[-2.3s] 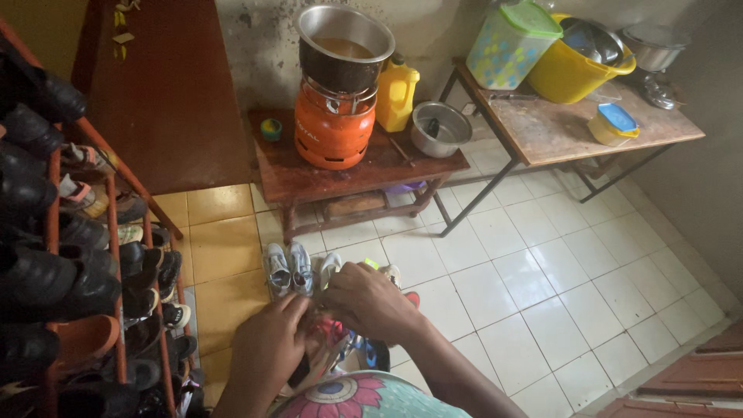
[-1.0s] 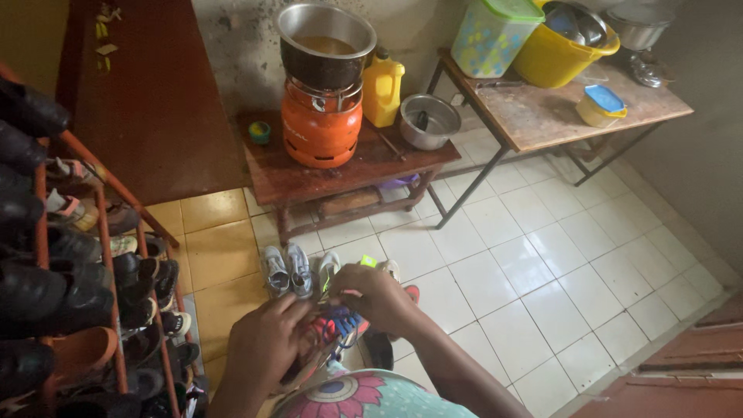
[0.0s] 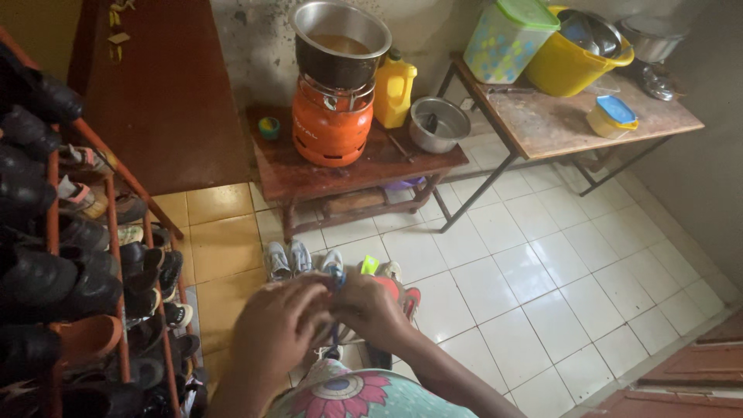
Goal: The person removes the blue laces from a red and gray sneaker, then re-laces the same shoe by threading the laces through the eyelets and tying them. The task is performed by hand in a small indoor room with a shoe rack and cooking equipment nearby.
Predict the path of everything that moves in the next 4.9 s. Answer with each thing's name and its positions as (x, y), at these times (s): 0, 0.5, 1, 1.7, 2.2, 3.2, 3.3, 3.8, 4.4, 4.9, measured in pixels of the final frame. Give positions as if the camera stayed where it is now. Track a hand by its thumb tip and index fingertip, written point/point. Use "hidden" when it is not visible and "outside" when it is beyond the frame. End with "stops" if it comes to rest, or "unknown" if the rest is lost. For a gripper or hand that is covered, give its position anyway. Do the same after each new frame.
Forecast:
red and gray sneaker: (337, 309) (316, 306) (310, 300) (311, 304) (311, 309) (316, 309) (316, 308) (315, 311) (321, 313) (320, 316)
blue shoelace: (337, 290) (342, 292) (335, 284) (334, 289) (336, 292) (346, 316) (348, 316) (347, 324) stops
left hand: (322, 313)/(318, 285) (305, 327)/(312, 316) (306, 317)/(302, 294) (309, 316)/(319, 298) (309, 320)/(320, 302) (319, 330)/(318, 297) (322, 329)/(319, 300) (319, 338)/(320, 305) (328, 339)/(329, 316) (329, 337)/(325, 312)
right hand: (334, 318)/(329, 306) (375, 274)/(365, 258) (388, 281)/(385, 270) (375, 311)/(375, 301) (439, 273)/(432, 268) (346, 306)/(337, 295) (347, 306)/(337, 296) (347, 316)/(342, 309) (348, 315)/(333, 304) (339, 308)/(336, 312)

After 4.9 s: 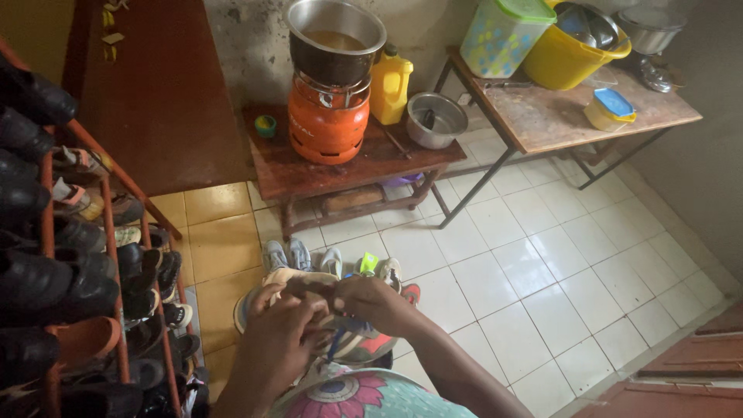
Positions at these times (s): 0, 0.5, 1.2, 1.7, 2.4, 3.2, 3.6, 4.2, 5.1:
red and gray sneaker: (318, 313) (312, 300) (308, 303) (306, 303) (306, 298) (299, 288) (306, 299) (319, 316) (305, 312)
blue shoelace: (348, 324) (341, 270) (334, 297) (330, 291) (331, 280) (313, 273) (328, 289) (341, 291) (319, 295)
left hand: (327, 335)/(323, 310) (324, 321)/(312, 295) (311, 318)/(299, 299) (316, 321)/(308, 295) (309, 320)/(293, 295) (289, 305)/(272, 291) (317, 316)/(304, 296) (306, 305)/(312, 284) (285, 295)/(281, 289)
right hand: (337, 306)/(334, 309) (327, 325)/(334, 302) (429, 280)/(420, 297) (349, 314)/(336, 304) (346, 326)/(323, 314) (394, 280)/(388, 285) (342, 312)/(333, 285) (335, 329)/(327, 322) (393, 293)/(385, 277)

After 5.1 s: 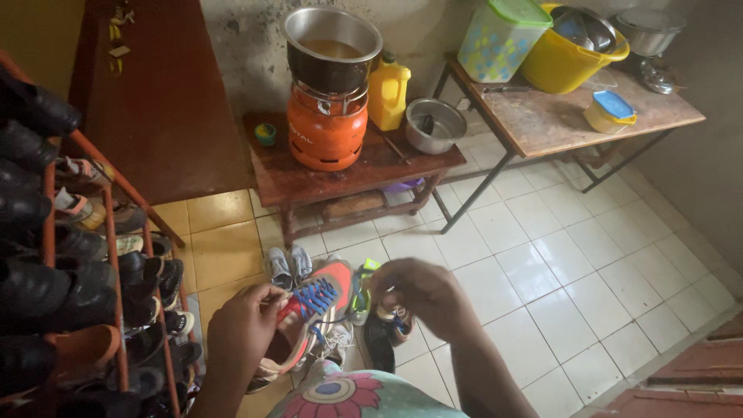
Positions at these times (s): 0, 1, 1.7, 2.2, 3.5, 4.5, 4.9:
red and gray sneaker: (303, 316) (315, 326) (320, 329) (320, 342) (334, 335) (311, 307) (311, 302)
blue shoelace: (316, 298) (330, 291) (329, 298) (335, 339) (345, 323) (310, 286) (317, 279)
left hand: (283, 299)/(279, 293) (302, 303)/(297, 298) (299, 315)/(297, 291) (306, 320)/(303, 295) (306, 324)/(314, 314) (282, 305)/(277, 293) (280, 305)/(276, 290)
right hand: (389, 295)/(381, 280) (316, 317)/(322, 318) (323, 324)/(323, 319) (330, 320)/(337, 305) (439, 229)/(435, 231) (321, 338)/(318, 322) (307, 346)/(318, 308)

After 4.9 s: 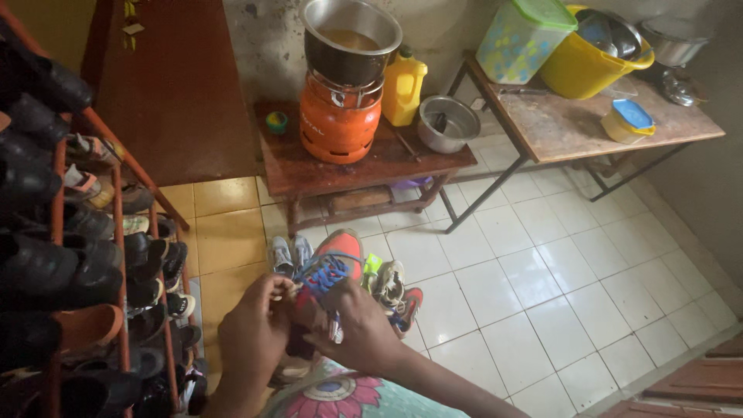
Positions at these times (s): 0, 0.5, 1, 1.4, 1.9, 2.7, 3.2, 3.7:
red and gray sneaker: (318, 295) (330, 297) (332, 292) (314, 289) (283, 274) (310, 244) (334, 208) (353, 164)
blue shoelace: (325, 273) (334, 275) (339, 267) (316, 266) (281, 251) (309, 222) (335, 184) (352, 133)
left hand: (287, 297)/(284, 281) (304, 308)/(303, 288) (318, 321)/(315, 295) (298, 306)/(294, 281) (255, 277)/(257, 256) (294, 266)/(281, 231) (319, 260)/(303, 222) (335, 229)/(318, 178)
right hand: (311, 339)/(324, 302) (333, 317)/(338, 311) (332, 322)/(319, 306) (309, 314)/(313, 294) (287, 358)/(273, 331) (315, 305)/(310, 277) (341, 264)/(337, 240) (359, 215)/(354, 193)

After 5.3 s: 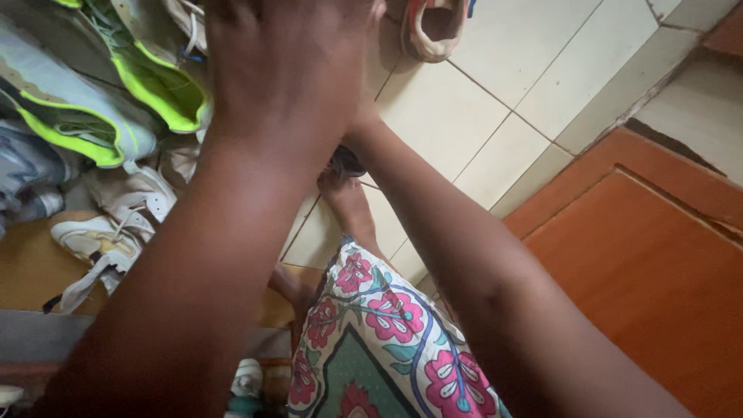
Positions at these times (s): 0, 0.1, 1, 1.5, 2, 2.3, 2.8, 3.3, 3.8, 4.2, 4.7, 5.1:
red and gray sneaker: hidden hidden (275, 129) (262, 274) (269, 339) (292, 341) (287, 332) (270, 313) (247, 300) (270, 306) (233, 314) (251, 318)
blue shoelace: hidden hidden (273, 221) (287, 370) (319, 385) (331, 414) (316, 399) (305, 376) (289, 330) (285, 336) (283, 279) (283, 335)
left hand: (363, 6)/outside (361, 16)/outside (259, 225)/(272, 191) (292, 313)/(232, 268) (289, 347)/(251, 314) (297, 343)/(271, 310) (290, 333)/(273, 311) (277, 306)/(289, 286) (273, 298)/(264, 271) (293, 303)/(294, 284) (237, 294)/(260, 286) (273, 303)/(277, 283)
right hand: (290, 104)/(297, 66) (294, 95)/(301, 62) (305, 273)/(302, 272) (315, 409)/(311, 404) (365, 342)/(363, 340) (318, 364)/(346, 358) (324, 321)/(338, 329) (295, 323)/(306, 317) (312, 279)/(308, 269) (295, 293)/(288, 282) (354, 259)/(349, 253) (295, 311)/(295, 296)

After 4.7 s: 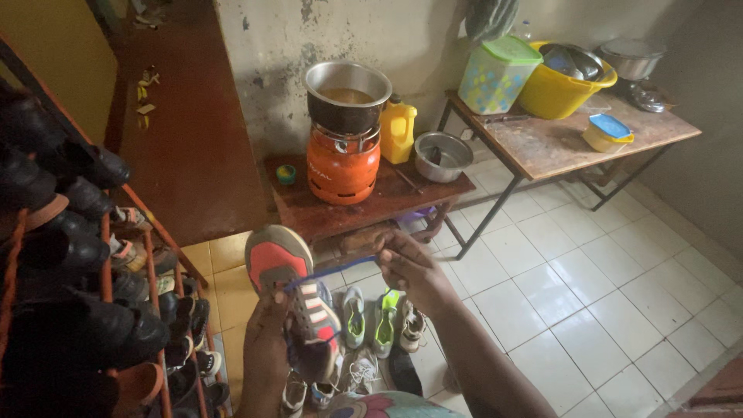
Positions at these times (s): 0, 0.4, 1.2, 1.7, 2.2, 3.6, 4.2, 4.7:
red and gray sneaker: (293, 300) (305, 304) (315, 301) (330, 298) (380, 297) (370, 293) (400, 323) (399, 275)
blue shoelace: (329, 272) (329, 324) (342, 336) (394, 271) (394, 331) (471, 335) (415, 376) (402, 332)
left hand: (278, 296)/(296, 289) (310, 303)/(310, 287) (321, 301)/(326, 285) (333, 300)/(338, 293) (383, 296)/(382, 305) (351, 289)/(358, 281) (383, 317)/(384, 306) (397, 300)/(405, 290)
right hand: (385, 257)/(379, 252) (333, 308)/(331, 295) (349, 295)/(348, 285) (459, 249)/(454, 241) (399, 289)/(400, 277) (611, 289)/(599, 287) (417, 299)/(414, 289) (426, 301)/(429, 290)

